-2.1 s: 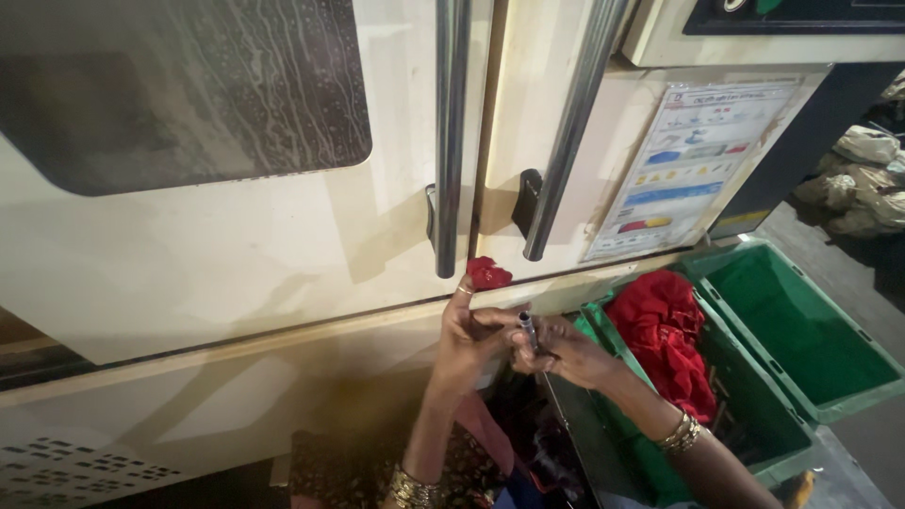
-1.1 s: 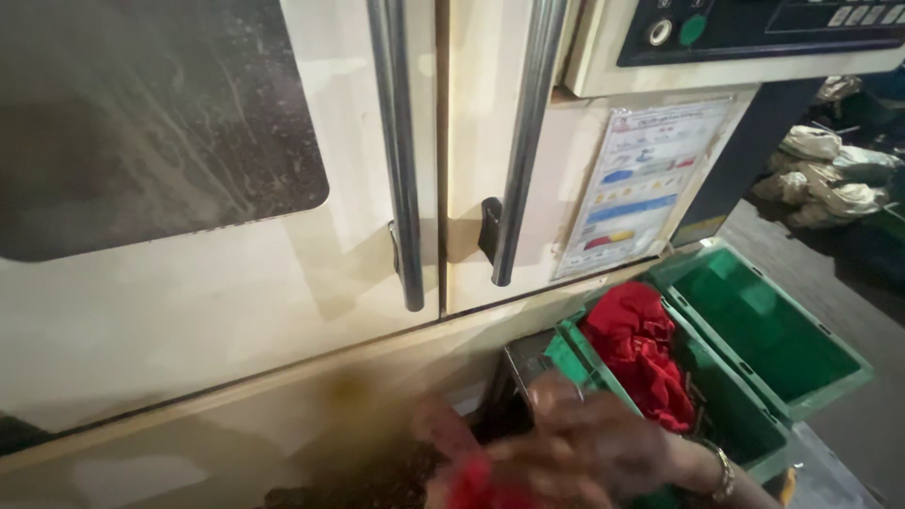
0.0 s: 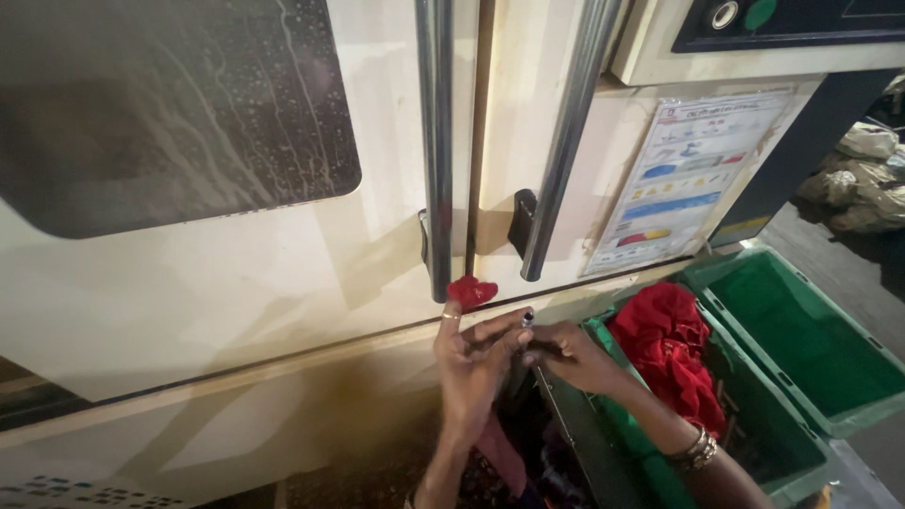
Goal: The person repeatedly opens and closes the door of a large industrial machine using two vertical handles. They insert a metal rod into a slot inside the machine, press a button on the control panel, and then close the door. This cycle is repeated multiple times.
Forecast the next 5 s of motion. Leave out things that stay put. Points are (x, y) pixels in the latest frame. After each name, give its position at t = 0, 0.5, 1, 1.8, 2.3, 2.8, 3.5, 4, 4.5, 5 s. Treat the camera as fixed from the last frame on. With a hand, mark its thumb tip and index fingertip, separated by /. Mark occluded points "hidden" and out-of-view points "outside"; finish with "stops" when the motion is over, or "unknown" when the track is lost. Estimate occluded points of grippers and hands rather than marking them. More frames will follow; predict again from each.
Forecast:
machined metal rod: (527, 324) (528, 343) (528, 360) (522, 347) (517, 335) (534, 350) (826, 296) hidden hidden hidden
left hand: (515, 330)/(482, 293) (519, 336)/(492, 286) (518, 340)/(509, 293) (502, 324)/(467, 279) (494, 315)/(462, 291) (429, 249)/(405, 238) (439, 220)/(367, 210) (426, 209)/(386, 204) unknown
right hand: (527, 356)/(510, 345) (537, 362)/(521, 370) (542, 364)/(512, 364) (527, 349)/(507, 354) (524, 349)/(509, 354) (562, 357)/(554, 341) (810, 304)/(848, 262) (765, 366)/(780, 356) (767, 367)/(771, 365) (663, 342)/(666, 323)

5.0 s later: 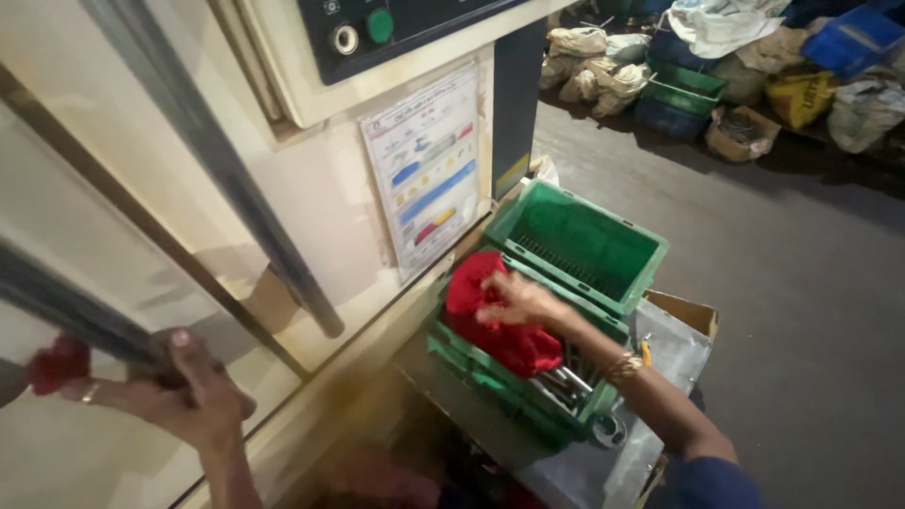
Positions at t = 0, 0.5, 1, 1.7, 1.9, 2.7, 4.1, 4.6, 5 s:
red rag: (495, 317) (427, 398) (381, 415) (419, 385) (440, 339) (466, 300) stops
left hand: (177, 333)/(68, 372) (401, 404)/(414, 384) (351, 382)/(376, 360) (414, 406)/(432, 382) (467, 420)/(449, 385) (174, 310)/(169, 302) (138, 353)/(156, 310) (82, 390)/(147, 312) (75, 430)/(128, 327)
right hand: (490, 304)/(487, 285) (439, 405)/(422, 391) (383, 422)/(388, 404) (420, 407)/(433, 362) (450, 351)/(454, 317) (562, 354)/(570, 345) (255, 364)/(248, 341) (245, 369)/(239, 350) (255, 318)/(244, 329)

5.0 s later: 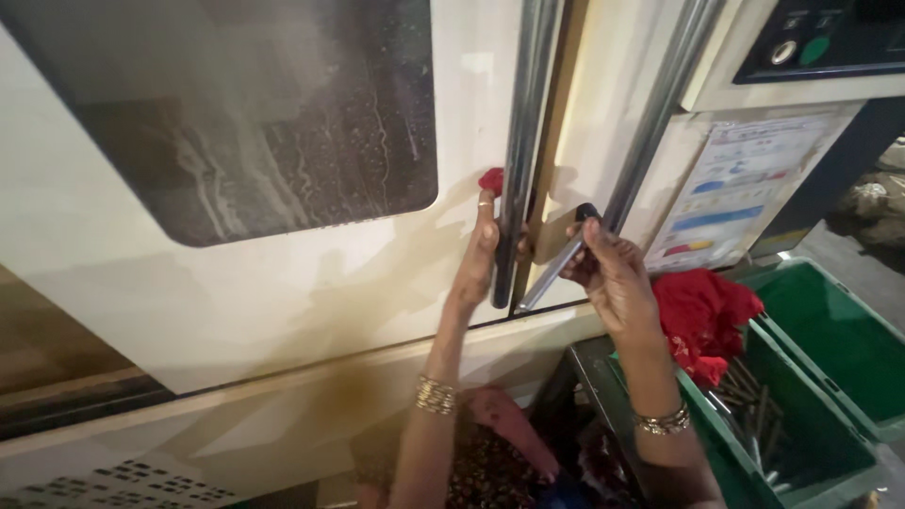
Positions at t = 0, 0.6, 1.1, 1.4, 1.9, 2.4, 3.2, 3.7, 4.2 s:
hollow metal rod: (553, 270) (491, 229) (485, 242) (481, 246) stops
left hand: (499, 230)/(515, 191) (505, 242)/(514, 201) (476, 191)/(518, 232) (472, 200)/(516, 230) (480, 206)/(510, 237) (485, 208)/(513, 243) (483, 207)/(515, 237) stops
right hand: (592, 227)/(571, 233) (496, 223)/(504, 203) (610, 120)/(655, 103) (606, 133)/(646, 119) (608, 156)/(640, 144) (608, 157)/(643, 147) (606, 161)/(645, 147) (604, 161)/(631, 160) (605, 161)/(631, 158)

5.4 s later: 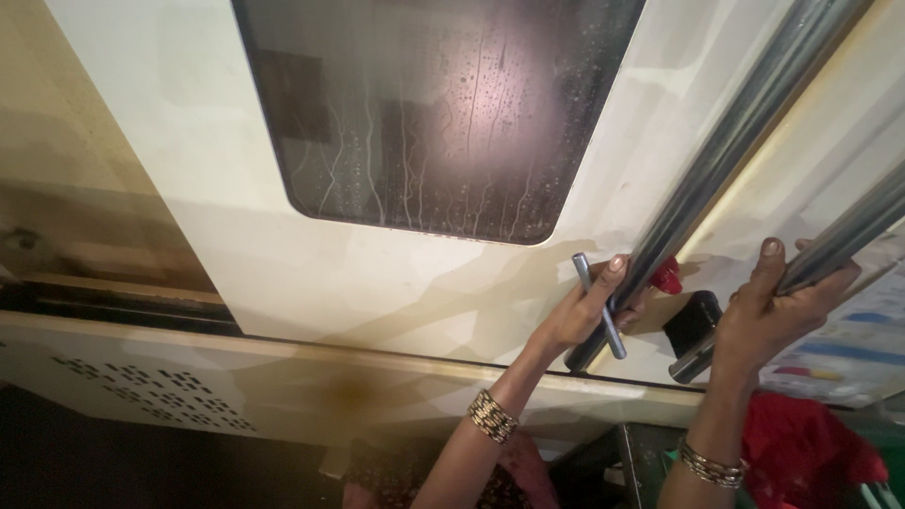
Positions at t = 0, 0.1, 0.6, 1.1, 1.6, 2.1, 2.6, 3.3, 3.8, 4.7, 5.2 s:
sliding machine door with window: (419, 199) (419, 199) (419, 199) (419, 199) (419, 199) (419, 199) (388, 198) (207, 183) (140, 180) (114, 156) (114, 156)
hollow metal rod: (600, 305) (600, 305) (598, 305) (598, 305) (597, 304) (601, 305) (573, 303) (377, 227) (273, 212) (263, 217) (273, 228)
left hand: (617, 259)/(636, 298) (616, 259)/(636, 299) (614, 259)/(635, 302) (615, 257)/(643, 292) (615, 257)/(639, 295) (617, 257)/(637, 295) (575, 259)/(602, 294) (361, 160)/(410, 192) (236, 146)/(295, 169) (208, 153)/(282, 149) (222, 166)/(287, 168)
right hand: (773, 252)/(805, 252) (772, 255)/(803, 254) (771, 250)/(806, 251) (770, 251)/(803, 254) (769, 253)/(805, 252) (773, 245)/(802, 251) (799, 248)/(828, 257) (794, 269)/(832, 268) (783, 284)/(832, 275) (492, 170)/(490, 160) (474, 88)/(471, 98)

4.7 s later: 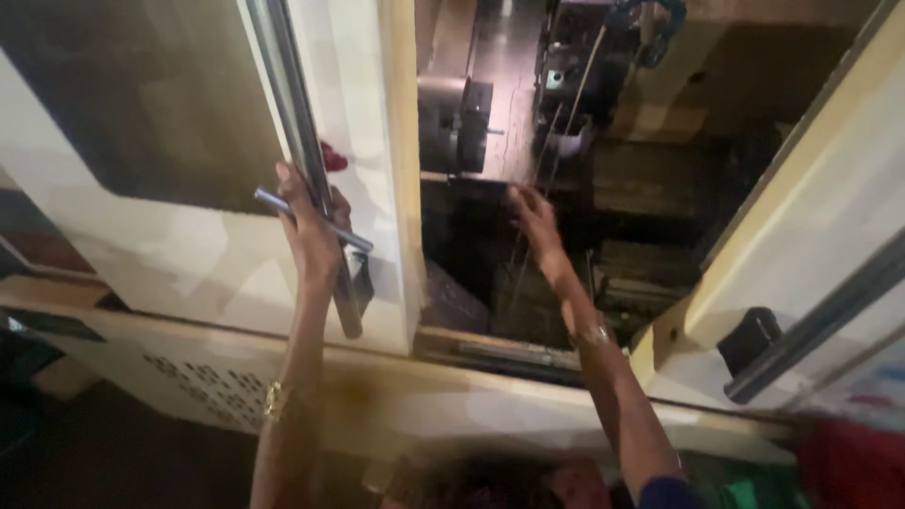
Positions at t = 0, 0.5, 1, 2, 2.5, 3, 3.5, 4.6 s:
sliding machine door with window: (205, 177) (205, 177) (205, 177) (205, 177) (205, 177) (205, 177) (378, 191) (465, 196)
hollow metal rod: (314, 221) (321, 229) (324, 225) (326, 229) (315, 233) (337, 223) (385, 225) (635, 308)
machined metal rod: (495, 131) (500, 128) (518, 129) (520, 133) (509, 127) (523, 123) (523, 123) hidden
left hand: (278, 168)/(333, 167) (286, 178)/(336, 182) (293, 176)/(342, 186) (293, 179)/(341, 197) (291, 192)/(331, 199) (327, 186)/(342, 181) (362, 183)/(401, 180) (633, 263)/(673, 257)
right hand: (515, 191)/(514, 184) (503, 122)/(501, 130) (518, 127)/(515, 136) (521, 125)/(518, 133) (510, 123)/(509, 133) (858, 236)/(890, 221) outside (854, 260)/(766, 274)

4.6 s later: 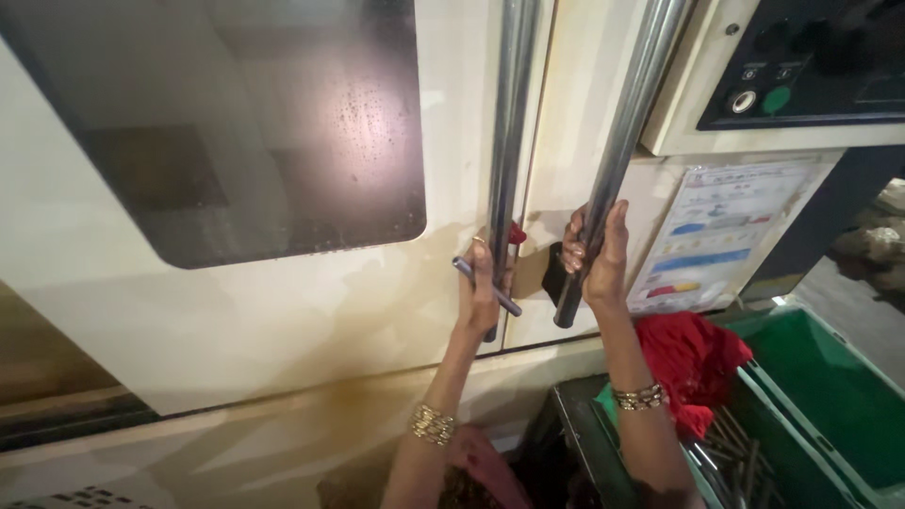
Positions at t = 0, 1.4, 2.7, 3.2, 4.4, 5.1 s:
right hand: (628, 204)/(578, 230) (610, 219)/(577, 227) stops

